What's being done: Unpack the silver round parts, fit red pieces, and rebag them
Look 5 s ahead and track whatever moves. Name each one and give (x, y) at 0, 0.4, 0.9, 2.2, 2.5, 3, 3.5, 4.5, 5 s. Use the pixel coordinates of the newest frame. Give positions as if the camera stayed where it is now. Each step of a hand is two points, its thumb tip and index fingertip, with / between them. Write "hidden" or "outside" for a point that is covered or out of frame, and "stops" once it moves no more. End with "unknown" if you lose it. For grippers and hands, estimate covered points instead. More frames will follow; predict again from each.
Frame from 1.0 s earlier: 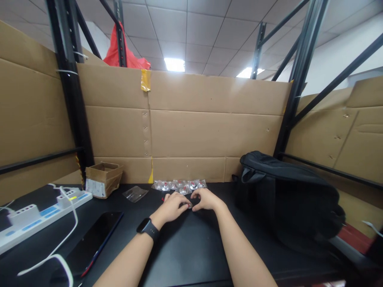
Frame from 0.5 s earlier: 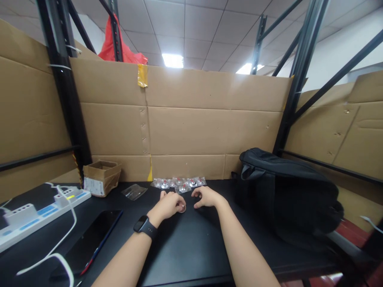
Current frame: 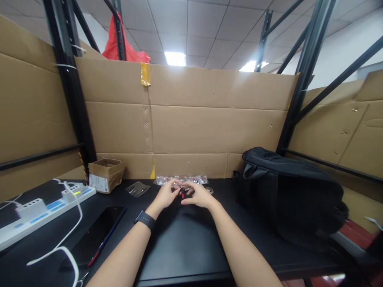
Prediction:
silver round disc: (186, 191) (186, 188) (207, 185) (218, 189) stops
small red piece: (183, 194) (180, 186) hidden hidden hidden hidden hidden hidden hidden
clear plastic bag: (185, 186) (185, 186) (185, 186) (186, 193) (188, 194) (186, 199) (188, 194) (187, 184) (192, 196)
left hand: (180, 190)/(181, 186) (180, 184)/(175, 179) (164, 189)/(166, 190) (186, 202)/(185, 193) (185, 196)/(186, 192) (177, 188)/(180, 192) (185, 186)/(186, 185) (181, 184)/(178, 183) (188, 201)/(189, 192)
right hand: (183, 205)/(181, 186) (179, 195)/(179, 183) (205, 191)/(204, 185) (199, 193)/(195, 187) (192, 197)/(190, 189) (193, 202)/(190, 187) (190, 187)/(190, 187) (194, 181)/(199, 182) (196, 187)/(199, 188)

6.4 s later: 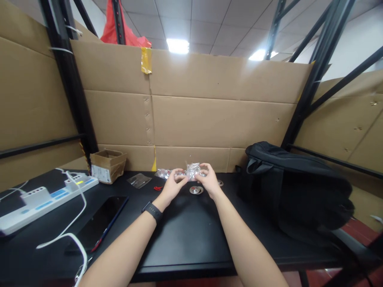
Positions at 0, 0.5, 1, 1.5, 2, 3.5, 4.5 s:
clear plastic bag: (191, 171) (171, 176) (142, 178) stops
silver round disc: (196, 189) (196, 189) (196, 189) (196, 189) (196, 188) (217, 182) (219, 183)
silver round disc: hidden hidden hidden hidden (196, 191) (196, 191) (192, 182)
left hand: (190, 179)/(184, 171) (165, 170)/(165, 167) (137, 172)/(127, 169) (136, 173)/(131, 162) (183, 186)/(185, 184) (156, 186)/(158, 188) (187, 184)/(187, 184)
right hand: (196, 175)/(201, 167) (191, 178)/(196, 168) (195, 176)/(199, 167) (198, 178)/(198, 170) (196, 196)/(192, 186) (216, 183)/(217, 179) (185, 191)/(186, 175)

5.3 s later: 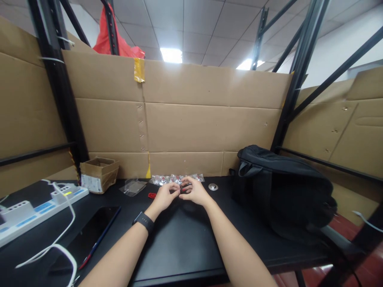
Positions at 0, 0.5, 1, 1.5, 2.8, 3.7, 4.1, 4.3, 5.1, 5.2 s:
silver round disc: (185, 188) (212, 185) hidden hidden (213, 187) stops
clear plastic bag: hidden (175, 180) (175, 180) (175, 180) (181, 192) (182, 189) (186, 179) (186, 184) (178, 183) (180, 183)
left hand: (180, 191)/(181, 190) (154, 189)/(154, 192) (185, 192)/(184, 182) (183, 191)/(182, 182) (180, 188)/(181, 186) (178, 183)/(178, 183) (180, 182)/(176, 175) (182, 185)/(176, 177) (177, 186)/(170, 173) (177, 186)/(172, 173)
right hand: (180, 198)/(181, 182) (211, 185)/(211, 182) (211, 187)/(212, 181) (203, 186)/(203, 181) (187, 193)/(187, 187) (187, 191)/(187, 185) (186, 182)/(188, 182) (187, 181)/(191, 179) (185, 184)/(190, 174) (184, 185)/(188, 176)

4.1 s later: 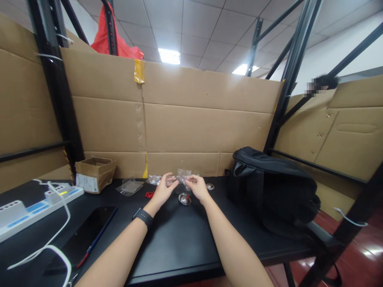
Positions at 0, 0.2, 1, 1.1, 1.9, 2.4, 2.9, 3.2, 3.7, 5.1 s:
clear plastic bag: (184, 179) (184, 184) (176, 182) (178, 183) (158, 177) (141, 184) stops
silver round disc: (185, 199) (185, 199) (185, 199) (185, 199) (185, 199) (185, 199) (185, 197) (186, 197) (185, 183) (208, 186)
left hand: (178, 182)/(173, 175) (179, 185)/(174, 176) (174, 186)/(167, 173) (175, 186)/(170, 173) (150, 177)/(150, 171) (130, 180)/(127, 175) (133, 181)/(127, 172) (134, 180)/(128, 170) (183, 186)/(185, 184) (183, 197)/(185, 197)
right hand: (184, 182)/(186, 182) (184, 181)/(188, 179) (183, 183)/(187, 174) (181, 185)/(185, 176) (180, 185)/(184, 176) (184, 183)/(187, 175) (187, 206)/(184, 194) (188, 207)/(184, 194) (182, 189)/(182, 180) (208, 186)/(208, 184)

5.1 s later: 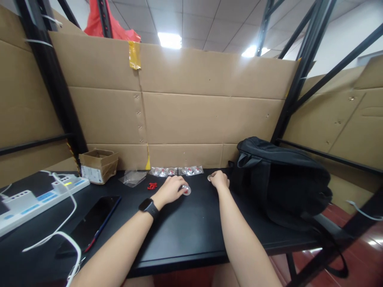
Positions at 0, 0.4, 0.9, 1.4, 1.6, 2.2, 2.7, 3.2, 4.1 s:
silver round disc: (187, 191) (185, 190) (187, 181) (190, 172) (205, 172) (214, 181) stops
small red piece: hidden hidden (182, 182) (173, 176) (161, 178) hidden hidden hidden hidden
clear plastic bag: hidden hidden hidden hidden hidden hidden hidden (189, 172) (177, 175)
left hand: (186, 188)/(188, 188) (182, 190)/(184, 194) (182, 180)/(183, 183) (172, 173)/(172, 175) (160, 176)/(162, 176) (158, 178)/(161, 172) (158, 176)/(159, 175) (168, 174)/(172, 172) (180, 175)/(181, 167)
right hand: (211, 178)/(211, 176) (211, 177)/(212, 176) (184, 189)/(182, 176) (187, 178)/(189, 172) (202, 176)/(206, 172) (210, 182)/(215, 177) (211, 180)/(214, 175) (187, 179)/(188, 170) (186, 173)/(184, 171)

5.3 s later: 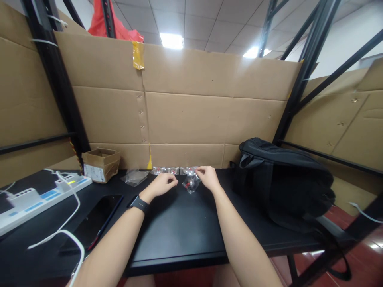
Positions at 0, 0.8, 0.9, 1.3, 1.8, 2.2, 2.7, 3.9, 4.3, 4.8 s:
clear plastic bag: (191, 182) (180, 172) (180, 177) (171, 175) (129, 179) stops
silver round disc: hidden (190, 185) (190, 185) (190, 185) (190, 185) (189, 184) (190, 179) (209, 177) (213, 180) (215, 180)
left hand: (178, 181)/(177, 186) (184, 176)/(184, 173) (183, 176)/(184, 172) (167, 171)/(168, 170) (133, 171)/(128, 161) (154, 167)/(153, 157) (175, 179)/(179, 181) (161, 174)/(160, 179) (155, 179)/(151, 184) (163, 175)/(164, 178)
right hand: (197, 171)/(194, 172) (187, 171)/(192, 165) (187, 172)/(192, 165) (189, 174)/(192, 167) (190, 176)/(190, 169) (188, 190)/(187, 182) (188, 184)/(187, 178) (207, 179)/(208, 174) (212, 180)/(211, 178) (193, 193)/(191, 182)

